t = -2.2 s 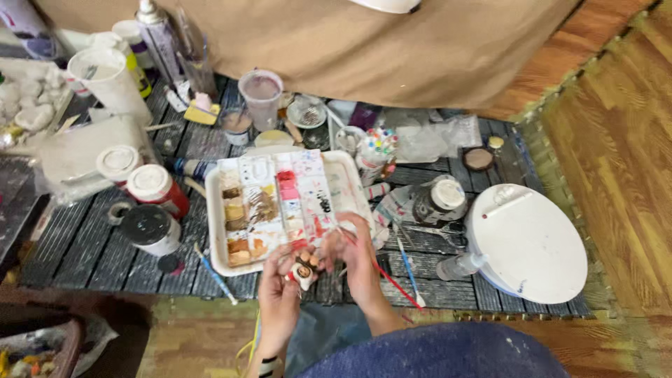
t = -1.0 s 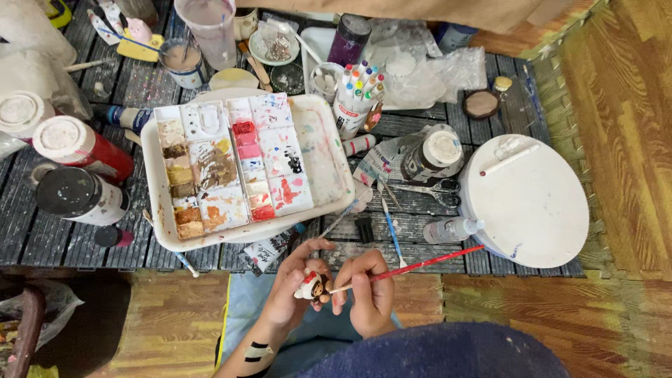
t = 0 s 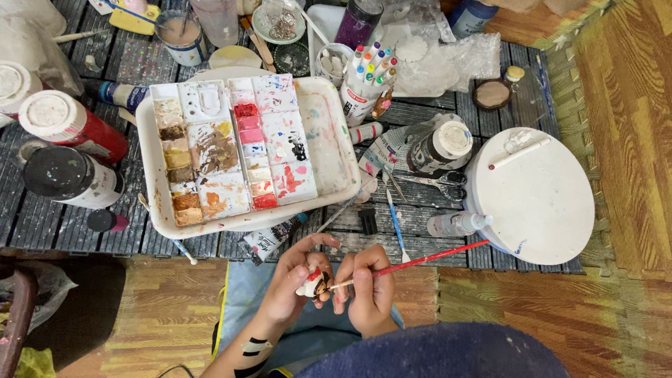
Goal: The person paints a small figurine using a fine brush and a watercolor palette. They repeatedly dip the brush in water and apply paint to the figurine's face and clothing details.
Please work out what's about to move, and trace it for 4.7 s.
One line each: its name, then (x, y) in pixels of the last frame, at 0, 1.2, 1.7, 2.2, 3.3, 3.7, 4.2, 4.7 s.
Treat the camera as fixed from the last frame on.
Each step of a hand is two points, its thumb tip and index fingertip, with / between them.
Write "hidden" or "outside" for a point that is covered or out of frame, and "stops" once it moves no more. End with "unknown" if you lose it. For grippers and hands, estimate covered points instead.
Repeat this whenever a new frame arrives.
small painted figurine: (314, 283) (313, 283) (315, 280) (322, 268) (332, 277) (332, 277) (331, 277) (282, 246)
red fine paintbrush: (410, 264) (408, 264) (407, 259) (414, 288) (432, 295) (430, 294) (429, 292) (422, 222)
left hand: (304, 267)/(334, 244) (300, 268)/(333, 244) (300, 268)/(331, 241) (328, 295)/(312, 241) (338, 298)/(319, 249) (339, 299)/(318, 252) (339, 299)/(319, 250) (290, 263)/(271, 222)
right hand: (366, 269)/(354, 271) (365, 270)/(352, 272) (386, 265)/(368, 265) (389, 280)/(380, 278) (391, 285)/(373, 283) (390, 282)/(371, 283) (389, 282)/(371, 283) (389, 162)/(371, 166)

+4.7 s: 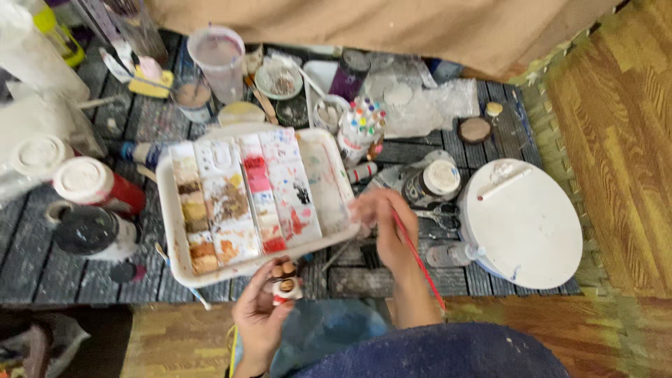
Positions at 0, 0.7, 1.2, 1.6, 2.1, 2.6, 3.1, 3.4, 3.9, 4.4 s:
small painted figurine: (285, 285) (249, 273) (245, 267) (242, 268) (242, 270) (241, 271) (241, 269) (241, 268) (235, 259) (268, 260)
red fine paintbrush: (416, 255) (289, 96) (295, 98) (304, 98) (300, 102) (300, 111) (300, 111) (302, 113) (283, 124) (261, 219)
left hand: (293, 301)/(273, 261) (255, 287)/(237, 253) (248, 278)/(229, 247) (248, 282)/(225, 250) (247, 283)/(227, 251) (246, 283)/(227, 252) (245, 281)/(224, 250) (246, 281)/(225, 250) (234, 269)/(228, 234) (269, 273)/(260, 240)
right hand: (381, 200)/(365, 204) (295, 82)/(294, 69) (291, 75)/(295, 62) (299, 73)/(305, 66) (293, 80)/(297, 73) (300, 89)/(296, 83) (300, 87)/(293, 80) (303, 74)/(298, 59) (281, 95)/(292, 84) (262, 200)/(241, 172)

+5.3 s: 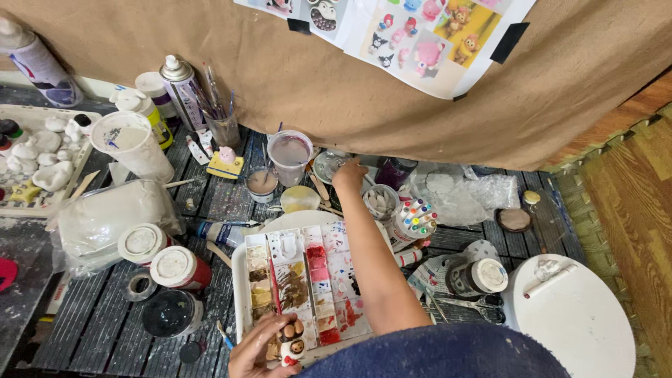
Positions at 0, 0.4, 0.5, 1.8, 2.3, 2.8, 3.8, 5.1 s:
small painted figurine: (293, 343) (295, 353) (293, 355) (268, 355) (237, 363) (240, 343) (292, 360) (327, 375)
red fine paintbrush: (274, 281) (277, 288) (275, 289) (243, 294) (202, 298) (205, 289) (284, 291) outside
small pale green bowl of metal pins: (330, 166) (330, 164) (329, 162) (277, 176) (174, 189) (141, 187) (122, 196) (122, 196)
left hand: (298, 366)/(283, 321) (300, 376)/(283, 329) outside/(284, 330) (276, 375)/(255, 328) (246, 374)/(220, 336) (236, 352)/(223, 320) outside/(283, 337) outside/(329, 345)
right hand: (338, 169)/(356, 158) (342, 165)/(338, 165) (340, 165)/(335, 161) (306, 173)/(299, 164) (204, 183)/(198, 179) (165, 183)/(164, 179) (319, 303)/(316, 279) outside

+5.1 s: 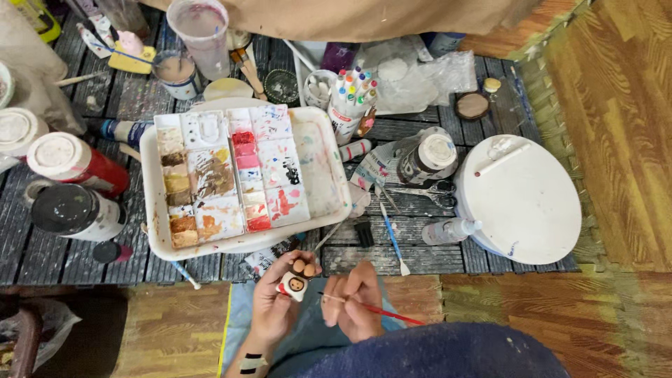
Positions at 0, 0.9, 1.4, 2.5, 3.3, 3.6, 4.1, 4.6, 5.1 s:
small painted figurine: (296, 280) (309, 286) (308, 285) (327, 280) (327, 282) (327, 282) (326, 281) (222, 270) (193, 278)
red fine paintbrush: (373, 309) (405, 288) (402, 288) (424, 296) (424, 296) (424, 295) (423, 295) (373, 206) (334, 161)
left hand: (284, 295)/(296, 254) (318, 307)/(294, 272) (321, 300)/(291, 273) (339, 300)/(310, 267) (340, 300)/(311, 268) (339, 301)/(311, 267) (338, 299)/(310, 268) (215, 270)/(212, 247) (178, 301)/(182, 258)
right hand: (351, 301)/(352, 292) (361, 287)/(349, 288) (353, 283)/(344, 283) (374, 285)/(365, 283) (373, 284)/(364, 284) (374, 285)/(365, 284) (372, 283)/(364, 283) (333, 190)/(332, 186) (302, 168)/(308, 169)

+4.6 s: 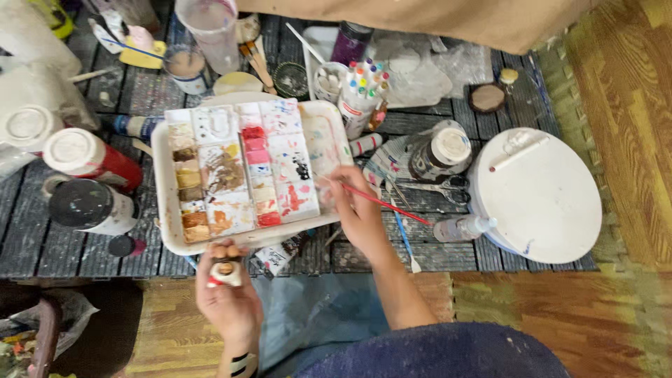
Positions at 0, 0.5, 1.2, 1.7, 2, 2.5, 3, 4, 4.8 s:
small painted figurine: (225, 271) (195, 280) (298, 281) (310, 289) stops
red fine paintbrush: (376, 201) (334, 155) (392, 255) (409, 271) (410, 273) (408, 274) (408, 271) (406, 270) (404, 265)
left hand: (218, 271)/(213, 248) (181, 305)/(184, 261) (272, 280)/(308, 263) (292, 296)/(316, 269) (296, 296)/(317, 268) stops
right hand: (334, 185)/(333, 182) (301, 164)/(308, 165) (361, 263)/(346, 264) (370, 284)/(353, 281) (366, 283)/(349, 282) (365, 283)/(348, 282) (365, 281)/(348, 282) (362, 277)/(347, 280) (366, 275)/(351, 276)

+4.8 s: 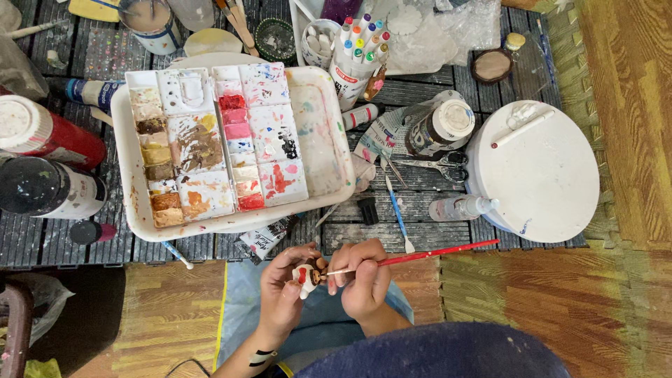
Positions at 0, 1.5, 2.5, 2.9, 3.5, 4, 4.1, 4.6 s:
red fine paintbrush: (412, 257) (411, 286) (429, 281) stops
left hand: (295, 284)/(315, 254) (274, 254)/(319, 272) (305, 297)/(318, 258) stops
right hand: (371, 267)/(353, 266) (351, 294)/(341, 282) (376, 290)/(357, 278) (372, 285)/(355, 278) stops

